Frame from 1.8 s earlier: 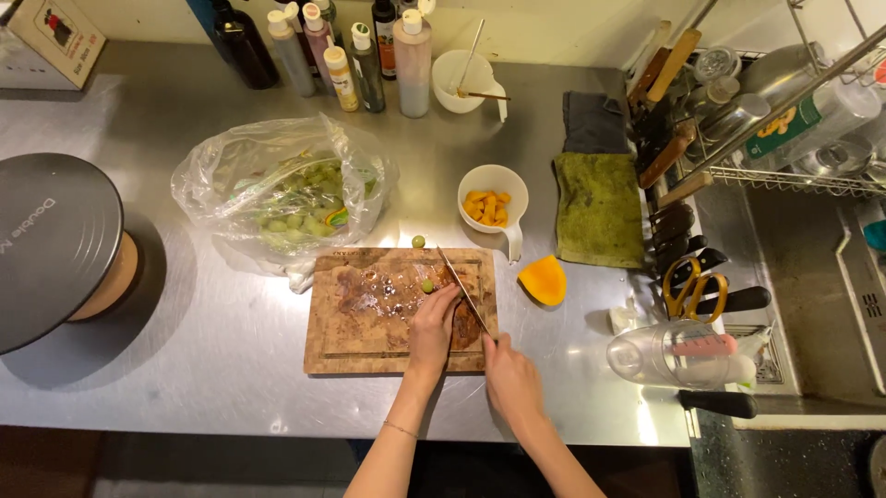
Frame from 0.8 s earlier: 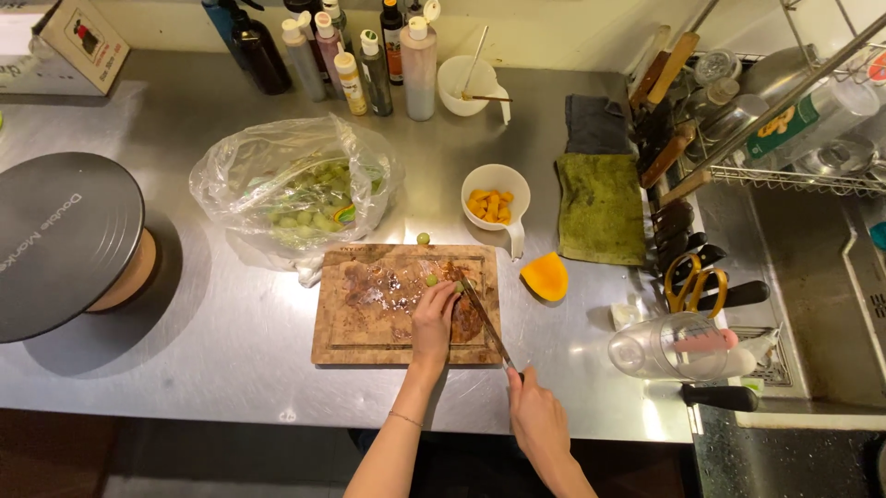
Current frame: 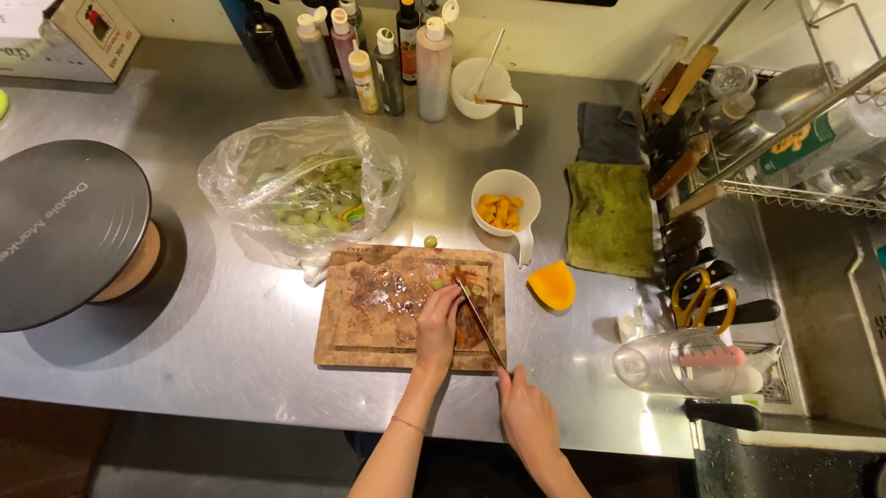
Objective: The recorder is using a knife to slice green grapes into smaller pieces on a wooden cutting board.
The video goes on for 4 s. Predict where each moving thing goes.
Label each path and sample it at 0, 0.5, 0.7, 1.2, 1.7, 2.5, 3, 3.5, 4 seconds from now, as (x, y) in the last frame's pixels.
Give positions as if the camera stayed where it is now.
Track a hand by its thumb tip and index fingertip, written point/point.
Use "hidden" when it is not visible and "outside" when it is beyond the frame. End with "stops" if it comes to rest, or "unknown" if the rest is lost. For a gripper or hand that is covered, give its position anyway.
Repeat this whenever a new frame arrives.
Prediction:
large kitchen knife with black handle: (483, 328) (482, 331) (476, 325) (516, 334) (502, 316) (485, 321) (489, 335) (491, 344) (478, 325)
green grape: (465, 292) hidden hidden hidden hidden (421, 273) stops
green grape: (431, 242) (431, 242) (431, 242) (431, 242) (459, 260) (468, 294) (464, 289) (459, 291) hidden
left hand: (460, 303)/(460, 287) (423, 276)/(419, 260) (414, 275)/(415, 266) (431, 251)/(428, 253) (463, 261)/(458, 249) (465, 309)/(467, 293) (461, 303)/(461, 287) (455, 307)/(455, 291) (454, 307)/(456, 291)
right hand: (500, 377)/(518, 388) (504, 367)/(533, 363) (498, 358)/(525, 354) (537, 383)/(562, 376) (521, 366)/(508, 381) (501, 370)/(516, 384) (508, 386)/(525, 397) (514, 392)/(529, 404) (495, 368)/(512, 376)

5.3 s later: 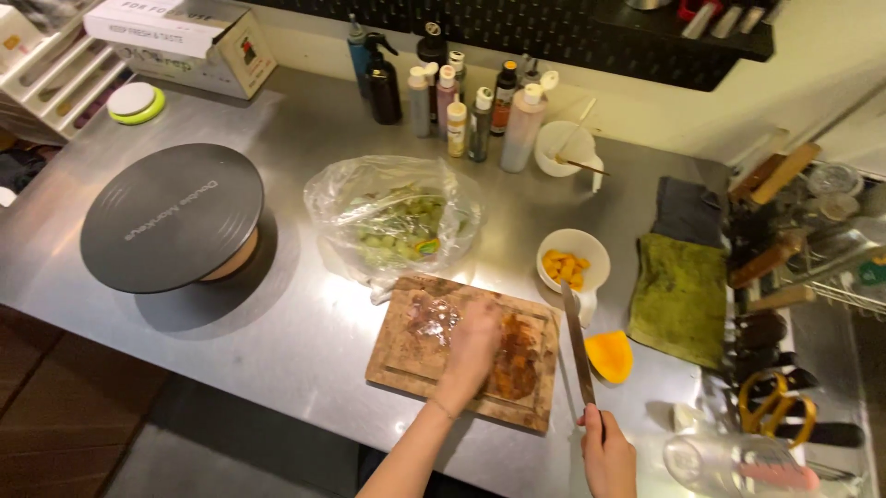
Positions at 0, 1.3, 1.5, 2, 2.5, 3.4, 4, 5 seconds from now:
large kitchen knife with black handle: (579, 353) (520, 354) (522, 346) (542, 363) (523, 387) (514, 373) (528, 365) (507, 358)
green grape: hidden hidden hidden (465, 272) (511, 346) (512, 347) hidden (511, 354)
left hand: (493, 325)/(497, 318) (422, 248)/(429, 242) (409, 238)/(412, 226) (460, 278)/(468, 264) (505, 358)/(511, 343) (505, 356)/(510, 343) (462, 286)/(467, 274) (418, 223)/(419, 220)
right hand: (594, 410)/(580, 430) (490, 402)/(468, 404) (495, 398)/(474, 401) (524, 420)/(501, 420) (521, 446)/(524, 464) (510, 426)/(522, 447) (532, 425)/(524, 431) (501, 413)/(491, 427)

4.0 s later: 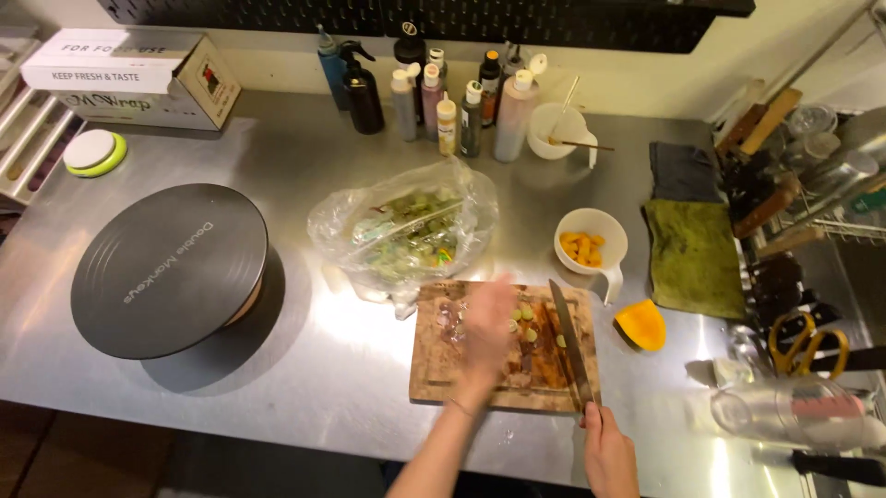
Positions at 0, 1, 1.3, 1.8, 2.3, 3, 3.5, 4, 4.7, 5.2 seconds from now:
large kitchen knife with black handle: (573, 353) (552, 350) (540, 378) (555, 420) (553, 422) (554, 412) (556, 382) (555, 372) (534, 389) (568, 404)
green grape: hidden hidden hidden (519, 361) (525, 365) (527, 364) (503, 347) stops
left hand: (511, 289)/(511, 276) (427, 230)/(428, 227) (409, 206)/(422, 214) (530, 376)/(521, 358) (530, 381)/(525, 369) (528, 379)/(524, 367) (496, 334)/(495, 314) (435, 229)/(449, 218) (424, 231)/(411, 222) (536, 371)/(527, 354)
right hand: (592, 411)/(582, 418) (562, 406)/(552, 421) (561, 435)/(556, 456) (577, 465)/(579, 487) (578, 474)/(593, 480) (584, 464)/(604, 471) (587, 443)/(588, 454) (576, 429)/(567, 451) (559, 451)/(554, 462) (591, 463)/(581, 484)

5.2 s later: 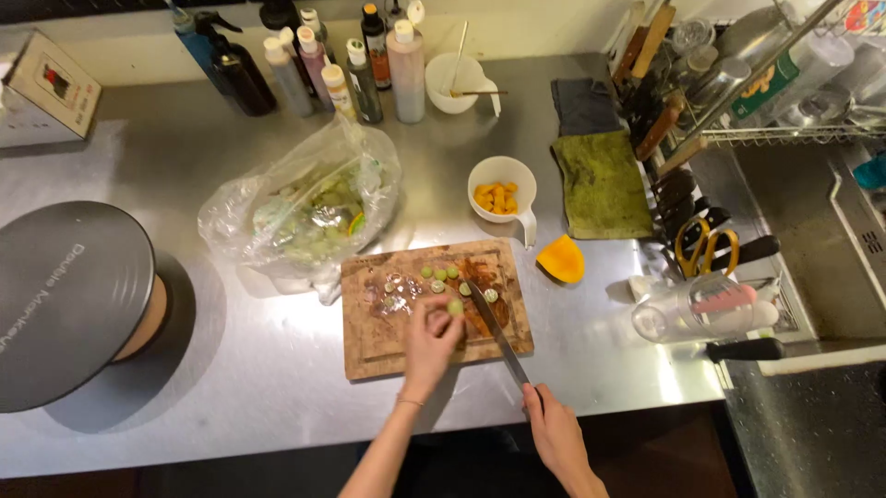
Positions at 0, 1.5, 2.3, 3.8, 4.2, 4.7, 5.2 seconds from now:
large kitchen knife with black handle: (503, 342) (509, 363) (524, 340) (501, 289) (526, 308) (515, 328) (511, 345)
green grape: (454, 307) (476, 319) (475, 304) (450, 304) stops
green grape: hidden hidden hidden hidden hidden (372, 244) (474, 325)
left hand: (464, 318)/(453, 303) (464, 326)/(463, 312) (458, 312)/(457, 290) (331, 185)/(330, 180) (327, 182)/(323, 180) (385, 253)/(388, 251) (477, 339)/(469, 320)
right hand: (529, 390)/(526, 410) (536, 406)/(557, 415) (552, 385)/(575, 384) (513, 328)/(521, 332) (535, 351)/(541, 355) (541, 388)/(534, 393) (544, 402)/(544, 424)

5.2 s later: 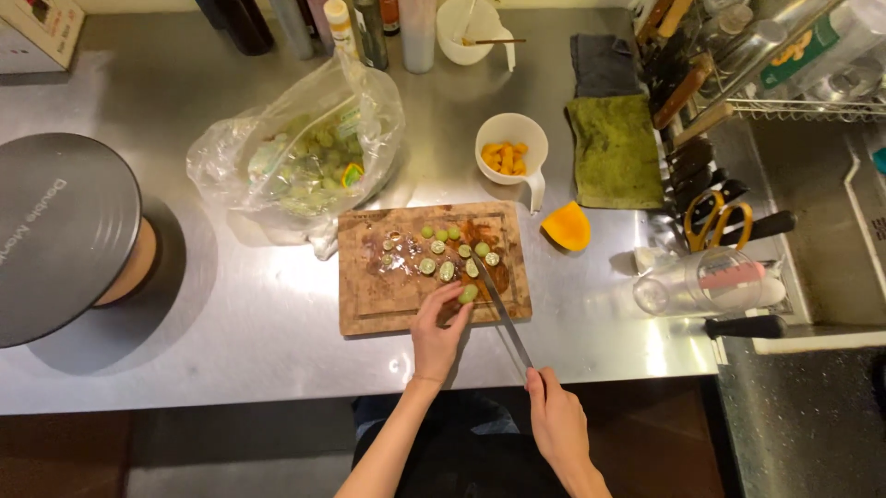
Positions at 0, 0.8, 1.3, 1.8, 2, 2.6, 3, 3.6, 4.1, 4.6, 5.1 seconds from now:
large kitchen knife with black handle: (504, 315) (512, 339) (514, 349) (513, 347) (521, 341) (493, 233) (459, 197) (463, 252) (459, 275) (456, 294) (455, 302)
clear plastic bag of green grapes: (305, 152) (305, 152) (305, 152) (305, 152) (305, 152) (305, 152) (318, 166) (299, 164) (298, 150) stops
green grape: (468, 293) (469, 291) (470, 290) (472, 289) (462, 283) (432, 265) (432, 265) (432, 265) hidden hidden hidden
green grape: hidden hidden hidden hidden hidden hidden hidden (315, 126) (400, 252) (431, 266) (432, 267)
left hand: (470, 307)/(463, 288) (471, 303)/(466, 290) (469, 302)/(467, 290) (472, 300)/(477, 277) (463, 296)/(471, 284) (385, 193)/(387, 176) (330, 160)/(336, 165) (317, 130)/(303, 121) (407, 259)/(402, 246) (430, 279)/(425, 263) (430, 281)/(425, 266)
right hand: (533, 373)/(530, 394) (539, 394)/(548, 403) (543, 403)/(561, 407) (540, 395)/(558, 403) (560, 392)/(578, 397) (516, 279)/(514, 298) (473, 248)/(465, 274) (487, 304)/(480, 328) (484, 320)/(490, 332) (486, 345)/(497, 357) (479, 344)/(497, 358)

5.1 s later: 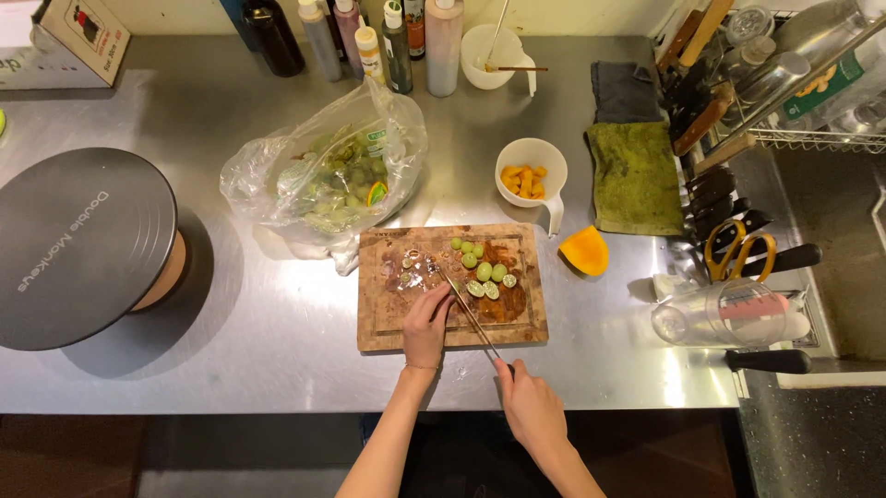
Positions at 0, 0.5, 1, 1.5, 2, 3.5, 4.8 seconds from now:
large kitchen knife with black handle: (475, 324) (477, 330) (506, 281) (503, 251) (486, 255) (487, 276) (484, 318)
clear plastic bag of green grapes: (331, 170) (331, 170) (331, 170) (331, 170) (333, 176) (340, 192) (327, 169)
green grape: (453, 288) (445, 274) (439, 261) (432, 250) stops
left hand: (451, 302)/(447, 287) (446, 293)/(458, 288) (446, 243)/(443, 233) (343, 180)/(348, 181) (363, 161)/(370, 153) (327, 195)/(323, 205) (458, 304)/(454, 289)
right hand: (498, 367)/(516, 382) (495, 364)/(514, 380) (539, 333)/(539, 364) (526, 302)/(522, 330) (506, 305)/(503, 326) (513, 330)/(509, 353) (517, 371)/(515, 396)

